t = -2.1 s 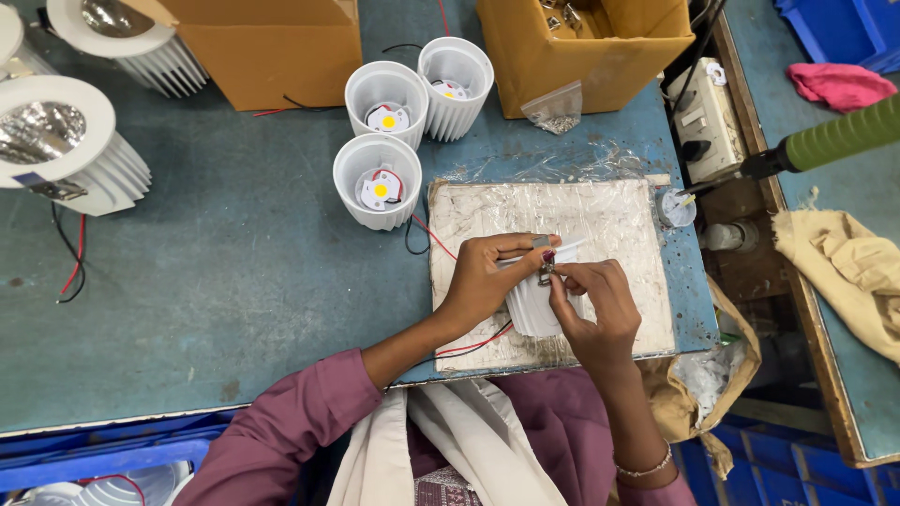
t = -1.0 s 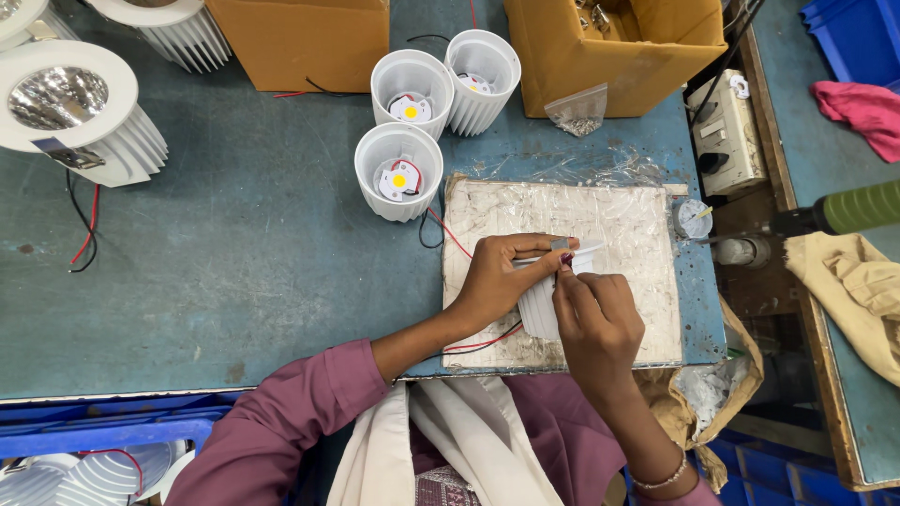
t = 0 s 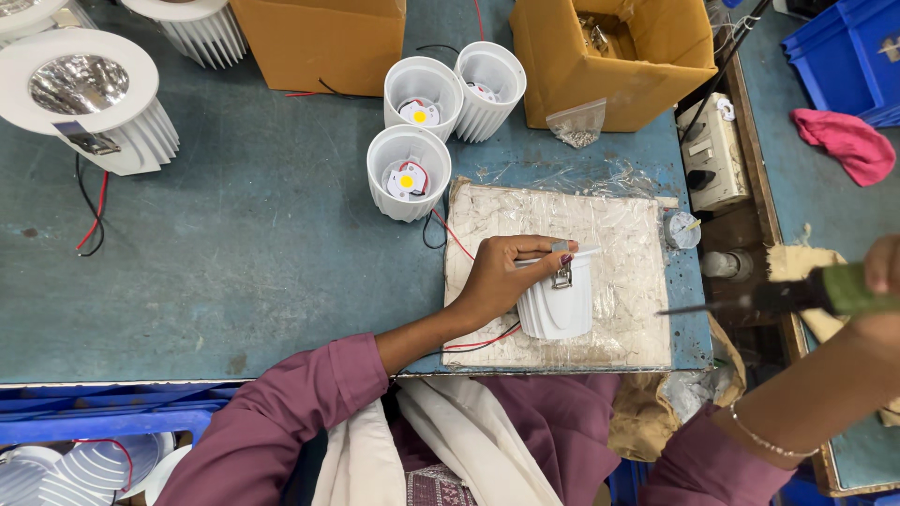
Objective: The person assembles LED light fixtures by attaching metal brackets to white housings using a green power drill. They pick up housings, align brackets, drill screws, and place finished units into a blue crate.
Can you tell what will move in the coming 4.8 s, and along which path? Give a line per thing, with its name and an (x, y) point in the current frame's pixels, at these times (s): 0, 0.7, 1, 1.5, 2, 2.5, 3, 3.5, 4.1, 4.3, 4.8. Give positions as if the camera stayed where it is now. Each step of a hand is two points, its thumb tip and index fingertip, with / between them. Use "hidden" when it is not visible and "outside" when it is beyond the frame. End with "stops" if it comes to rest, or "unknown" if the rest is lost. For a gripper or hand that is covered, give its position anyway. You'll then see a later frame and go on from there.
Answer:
green electric screwdriver: (851, 288) (776, 348) (771, 342) (756, 343) (761, 326) (769, 313) (786, 312) (810, 326) (841, 292) (839, 266) (849, 261)
right hand: outside outside/(866, 322) (893, 503)/(839, 314) (884, 505)/(813, 319) (882, 491)/(758, 305) outside/(745, 292) outside/(730, 269) (895, 422)/(720, 250) outside/(732, 244) outside/(743, 210) outside/(773, 229)

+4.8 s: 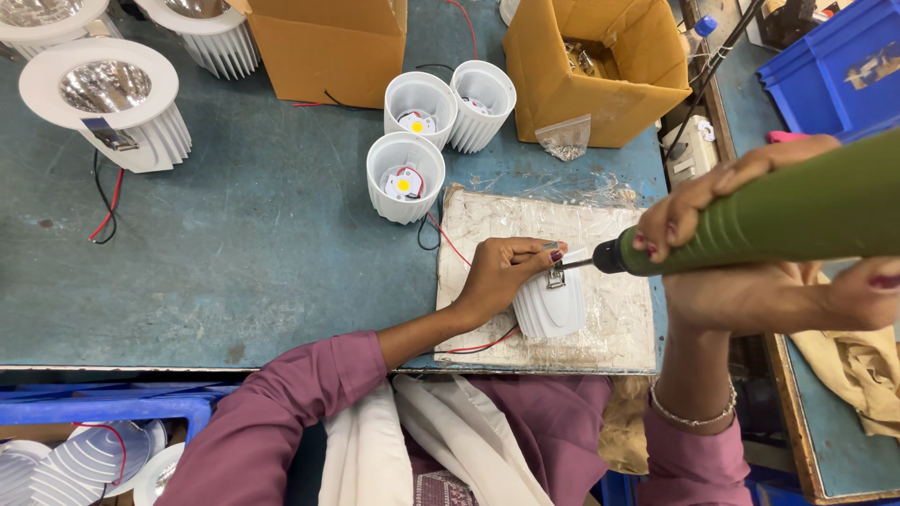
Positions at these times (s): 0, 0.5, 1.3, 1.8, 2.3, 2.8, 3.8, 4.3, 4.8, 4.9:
green electric screwdriver: (773, 218) (778, 263) (759, 262) (748, 265) (777, 250) (821, 253) (827, 194) stops
metal spring clip bracket: (555, 271) (555, 272) (552, 271) (551, 271) (555, 274) (553, 275) (548, 273) (558, 274) (619, 283) (610, 287)
left hand: (552, 257)/(562, 250) (552, 259)/(562, 250) (551, 256)/(560, 247) (551, 255)/(559, 249) (556, 257)/(564, 252) (551, 261)/(561, 253) (545, 262)/(559, 248) (538, 245)/(560, 245) stops
right hand: (888, 303)/(728, 212) outside/(751, 255) (851, 373)/(686, 247) (831, 371)/(687, 229) (832, 367)/(702, 221) (895, 377)/(744, 247) (636, 292)/(704, 282) (547, 291)/(568, 285) (608, 299)/(622, 297) (604, 301)/(621, 298)

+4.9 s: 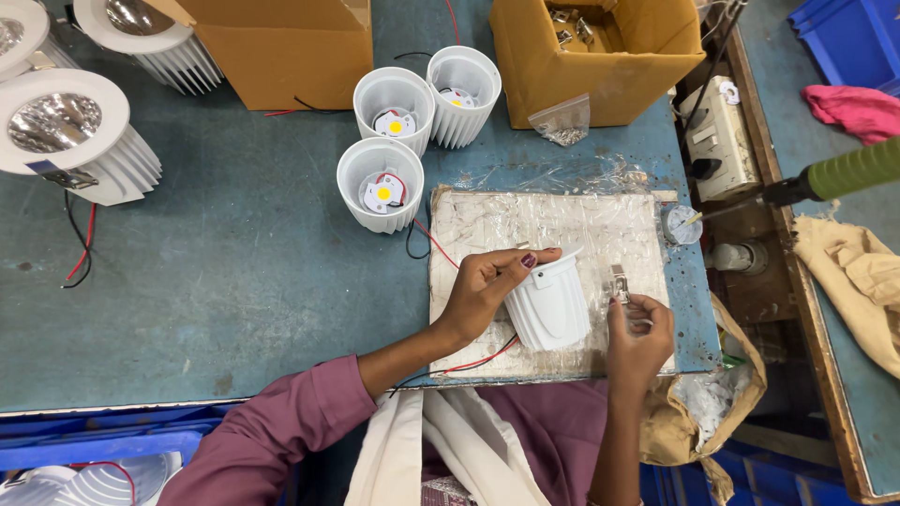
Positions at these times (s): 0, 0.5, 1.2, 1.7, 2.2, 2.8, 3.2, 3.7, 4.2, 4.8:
white ribbed LED housing with reflector rim: (547, 302) (547, 305) (550, 301) (549, 303) (540, 296) (517, 288) (513, 288) (514, 291) (522, 291) (521, 290)
green electric screwdriver: (851, 171) (851, 171) (851, 171) (851, 171) (851, 171) (851, 171) (851, 171) (851, 171) outside outside
metal spring clip bracket: hidden hidden hidden hidden hidden (520, 260) (503, 263) (518, 262) (542, 259) (541, 256)
left hand: (529, 260)/(553, 257) (554, 314)/(562, 256) (547, 341)/(557, 251) (546, 342)/(557, 252) (523, 329)/(542, 229) (533, 350)/(484, 235) (538, 350)/(491, 235) (531, 327)/(498, 240) (549, 295)/(541, 228) (550, 289)/(543, 233)
right hand: (614, 300)/(633, 295) (560, 353)/(574, 243) (566, 343)/(577, 249) (564, 346)/(579, 249) (535, 351)/(582, 304) (539, 299)/(525, 269) (546, 290)/(520, 269) (579, 284)/(594, 263) outside outside/(898, 210)

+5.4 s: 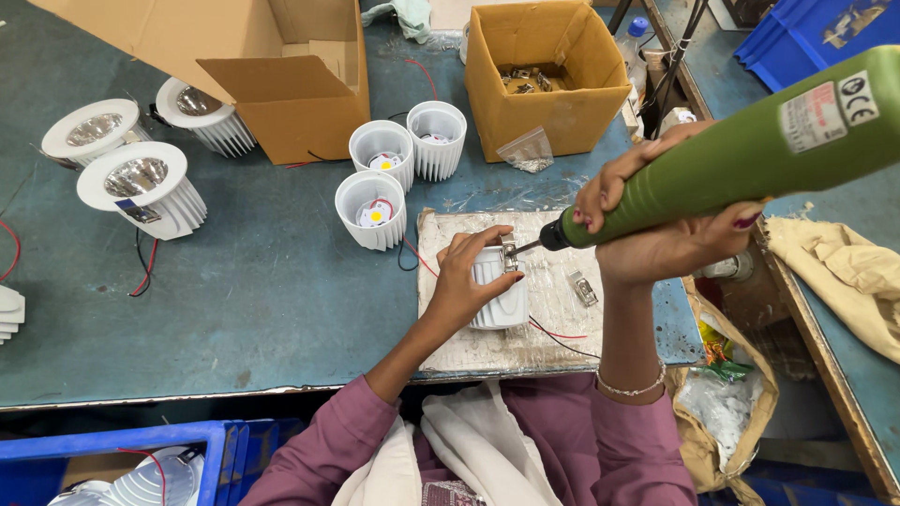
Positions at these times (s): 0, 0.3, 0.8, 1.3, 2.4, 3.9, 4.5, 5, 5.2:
white ribbed LED housing with reflector rim: (496, 287) (496, 287) (497, 286) (497, 286) (489, 282) (495, 309) stops
green electric screwdriver: (738, 157) (716, 152) (695, 119) (713, 114) (823, 169) (813, 151) stops
metal spring clip bracket: (508, 253) (508, 253) (507, 252) (511, 253) (465, 212) (463, 227) stops
left hand: (519, 280)/(507, 230) (519, 280)/(508, 230) (519, 280)/(507, 230) (521, 280)/(510, 229) (473, 231)/(471, 195) (511, 325)/(474, 272) (509, 329)/(473, 276) (512, 351)/(458, 259) (508, 359)/(462, 257)
right hand: (751, 209)/(651, 162) (594, 182)/(612, 159) (584, 151)/(609, 139) (606, 145)/(624, 129) (733, 187)/(749, 156) (503, 326)/(529, 281) (499, 325)/(526, 291) (497, 333)/(524, 302) (505, 348)/(522, 310)

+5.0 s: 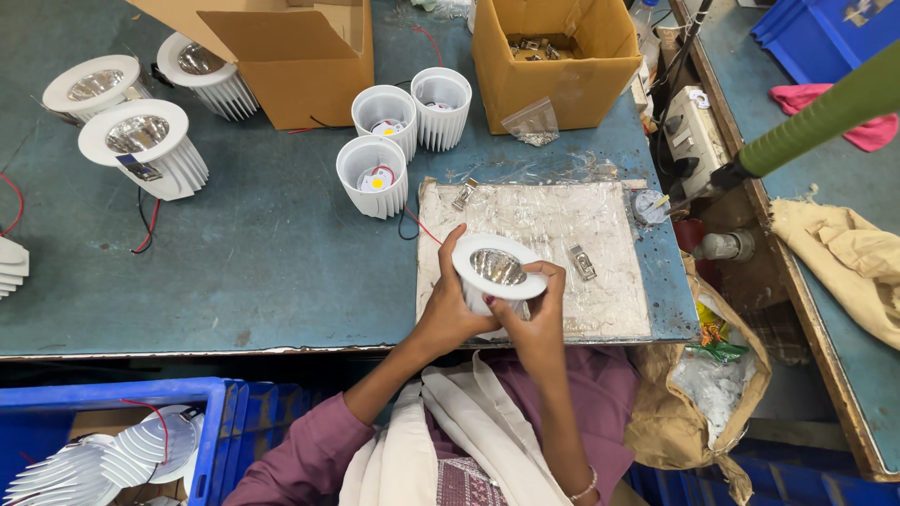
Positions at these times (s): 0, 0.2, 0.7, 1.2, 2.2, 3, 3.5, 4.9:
white ribbed LED housing with reflector rim: (496, 278) (500, 280) (494, 278) (481, 274) (510, 286) (507, 296) (507, 296) (514, 300)
left hand: (509, 318)/(458, 225) (505, 326)/(462, 223) (492, 323)/(454, 224) (487, 319)/(445, 256) (502, 308)/(518, 248) (495, 270)/(521, 246) (501, 270)/(525, 245) (507, 273)/(534, 247)
right hand: (495, 300)/(523, 270) (503, 314)/(521, 277) (481, 314)/(512, 284) (480, 326)/(532, 267) (484, 309)/(543, 243) (478, 312)/(533, 270) (477, 313)/(535, 272) (484, 318)/(544, 274)

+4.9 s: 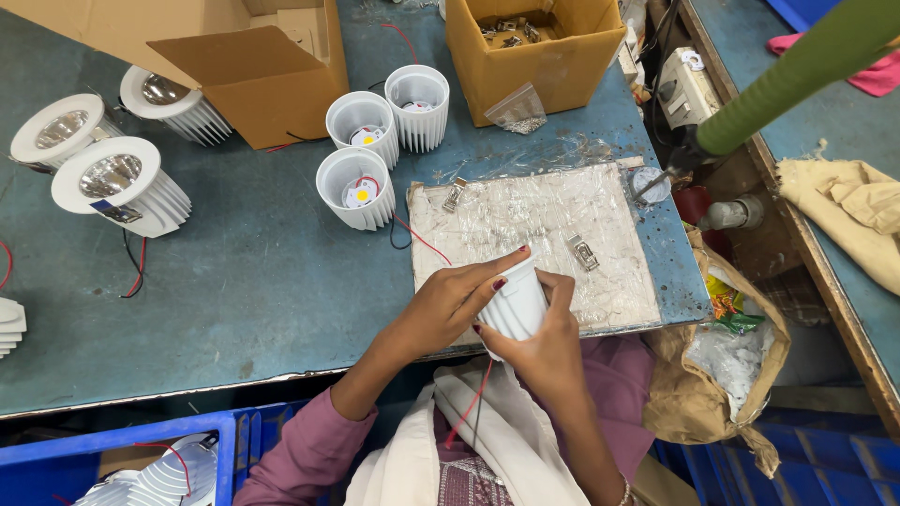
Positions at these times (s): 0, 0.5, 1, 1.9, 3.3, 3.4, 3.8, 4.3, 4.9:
white ribbed LED housing with reflector rim: (513, 299) (516, 297) (516, 297) (504, 296) (598, 312) (597, 311) (593, 314) (530, 295) (497, 310)
left hand: (499, 281)/(524, 250) (504, 282)/(529, 247) (506, 279)/(529, 246) (499, 295)/(513, 252) (592, 381)/(588, 281) (594, 377)/(588, 280) (590, 381)/(590, 287) (498, 317)/(517, 257) (492, 328)/(525, 252)
right hand: (482, 327)/(539, 274) (479, 326)/(541, 275) (480, 327)/(543, 272) (481, 319)/(528, 247) (614, 316)/(571, 274) (612, 320)/(570, 279) (614, 323)/(572, 278) (520, 331)/(576, 251) (475, 353)/(516, 270)

